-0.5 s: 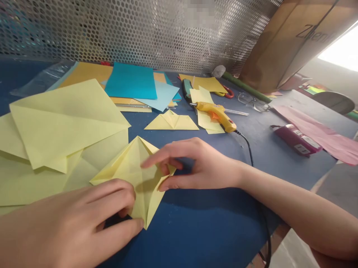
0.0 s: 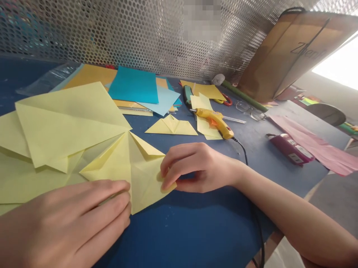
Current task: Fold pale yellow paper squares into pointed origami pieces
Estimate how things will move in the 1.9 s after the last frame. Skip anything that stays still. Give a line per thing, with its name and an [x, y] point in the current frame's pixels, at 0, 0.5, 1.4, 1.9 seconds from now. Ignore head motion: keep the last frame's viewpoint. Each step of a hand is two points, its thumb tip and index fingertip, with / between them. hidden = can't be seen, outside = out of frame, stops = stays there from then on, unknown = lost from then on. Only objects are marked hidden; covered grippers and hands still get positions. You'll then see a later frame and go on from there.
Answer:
right hand: [166, 184]/[169, 195] [157, 188]/[167, 189] [148, 181]/[164, 180] [162, 168]/[160, 168]

